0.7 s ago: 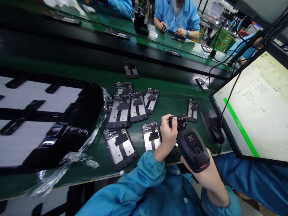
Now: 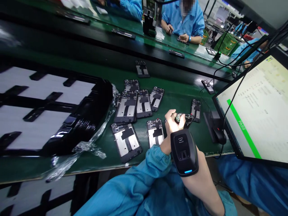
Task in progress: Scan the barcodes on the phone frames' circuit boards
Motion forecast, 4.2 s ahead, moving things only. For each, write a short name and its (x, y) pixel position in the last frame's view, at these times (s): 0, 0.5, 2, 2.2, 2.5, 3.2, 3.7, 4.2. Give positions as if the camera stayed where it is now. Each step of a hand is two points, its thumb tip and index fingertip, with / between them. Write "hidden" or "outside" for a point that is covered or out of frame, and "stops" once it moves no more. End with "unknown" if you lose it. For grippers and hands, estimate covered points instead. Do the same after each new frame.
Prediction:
black handheld barcode scanner: (184, 152) (190, 149) (209, 136) (207, 140) (206, 141) (218, 135) (216, 135) (222, 152)
phone frame with circuit board: (184, 120) (183, 117) (197, 145) (197, 145) (197, 145) (205, 147) (201, 146) (202, 145)
flat silver phone battery: hidden hidden hidden (192, 119) (201, 122) (204, 139) (205, 142) (204, 149)
right hand: (178, 162)/(179, 156) (182, 154)/(185, 145) (206, 142)/(200, 136) (201, 148)/(199, 136) (201, 149)/(199, 137) (216, 137)/(210, 135) (213, 135)/(208, 131) (218, 157)/(215, 151)

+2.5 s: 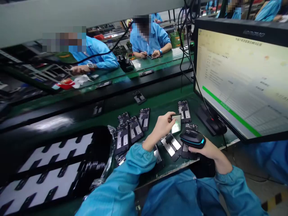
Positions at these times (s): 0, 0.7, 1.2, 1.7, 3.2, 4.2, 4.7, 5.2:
black handheld barcode scanner: (193, 139) (206, 126) (205, 127) (214, 144) (185, 118) (168, 125) (172, 132) (171, 130)
phone frame with circuit board: (189, 147) (196, 145) (195, 145) (196, 144) (157, 86) stops
phone frame with circuit board: (139, 97) (139, 97) (139, 97) (139, 97) hidden (174, 116) (179, 120) (181, 127)
flat silver phone battery: (176, 124) (188, 138) (194, 140) (196, 148) (158, 87) stops
left hand: (174, 119)/(176, 114) (187, 133)/(188, 128) (190, 135)/(190, 130) (197, 149)/(190, 136) unknown
right hand: (187, 150)/(185, 137) (202, 130)/(198, 130) (201, 129)/(197, 126) (209, 151)/(208, 145) (177, 125)/(180, 125) (158, 135)/(162, 130) (163, 140)/(167, 136) (164, 141)/(166, 133)

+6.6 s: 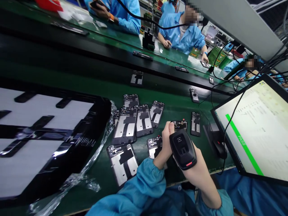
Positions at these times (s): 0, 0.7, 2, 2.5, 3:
black handheld barcode scanner: (183, 149) (189, 155) (187, 168) (194, 171) (208, 177)
phone frame with circuit board: (179, 127) (179, 129) (186, 134) (192, 135) (198, 137)
left hand: (172, 123)/(174, 130) (175, 126)/(174, 130) (184, 132)/(181, 131) (188, 131)/(184, 130) (193, 131)/(189, 129)
right hand: (179, 160)/(179, 148) (179, 163)/(181, 151) (181, 180)/(182, 170) (189, 182)/(190, 169) (202, 185)/(203, 174)

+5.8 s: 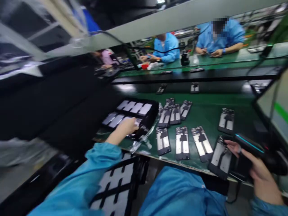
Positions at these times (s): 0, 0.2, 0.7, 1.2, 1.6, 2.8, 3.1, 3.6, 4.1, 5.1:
black handheld barcode scanner: (248, 147) (246, 155) (240, 154) (251, 148) (264, 165) (225, 145) (216, 141) (211, 145) (212, 146) (190, 130)
phone frame with circuit board: (221, 157) (221, 157) (221, 157) (225, 160) (228, 175) (225, 91) stops
phone frame with circuit board: (194, 88) (194, 88) (194, 88) (194, 88) (194, 88) (189, 97) (194, 119) (197, 123) (199, 127) (201, 123)
flat silver phone battery: hidden (139, 115) (221, 135) (230, 156) (237, 178) (227, 93) stops
right hand: (239, 150)/(232, 146) (238, 158)/(232, 152) (234, 163)/(229, 148) (245, 152)/(236, 145) (250, 162)/(245, 152) unknown

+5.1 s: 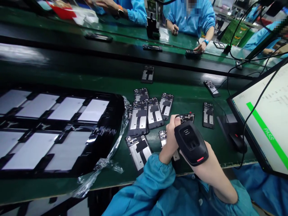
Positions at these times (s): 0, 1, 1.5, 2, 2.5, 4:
black handheld barcode scanner: (191, 143) (201, 161) (195, 163) (196, 160) (199, 162) (193, 175)
phone frame with circuit board: (185, 120) (189, 126) (191, 126) (192, 124) (195, 126) (191, 132)
left hand: (179, 117)/(180, 122) (184, 123)/(179, 123) (186, 122)/(181, 121) (188, 122)/(182, 120) (190, 123)/(183, 121) (186, 128)/(178, 125)
right hand: (185, 157)/(186, 151) (196, 171)/(193, 162) (191, 175)/(195, 174) (190, 170)/(193, 169) (194, 171)/(196, 170) (186, 188)/(187, 192)

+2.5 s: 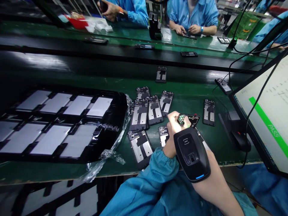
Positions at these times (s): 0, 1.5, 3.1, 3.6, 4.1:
black handheld barcode scanner: (192, 155) (184, 167) (197, 98) (198, 101) (196, 102)
phone frame with circuit board: (189, 121) (187, 126) (185, 111) stops
flat silver phone battery: (99, 106) (99, 106) hidden hidden (175, 96)
left hand: (186, 118)/(179, 116) (182, 123)/(174, 120) unknown
right hand: (186, 163)/(187, 162) (177, 179)/(177, 183) (192, 100)/(189, 100) (192, 106)/(188, 104) (193, 104)/(190, 101)

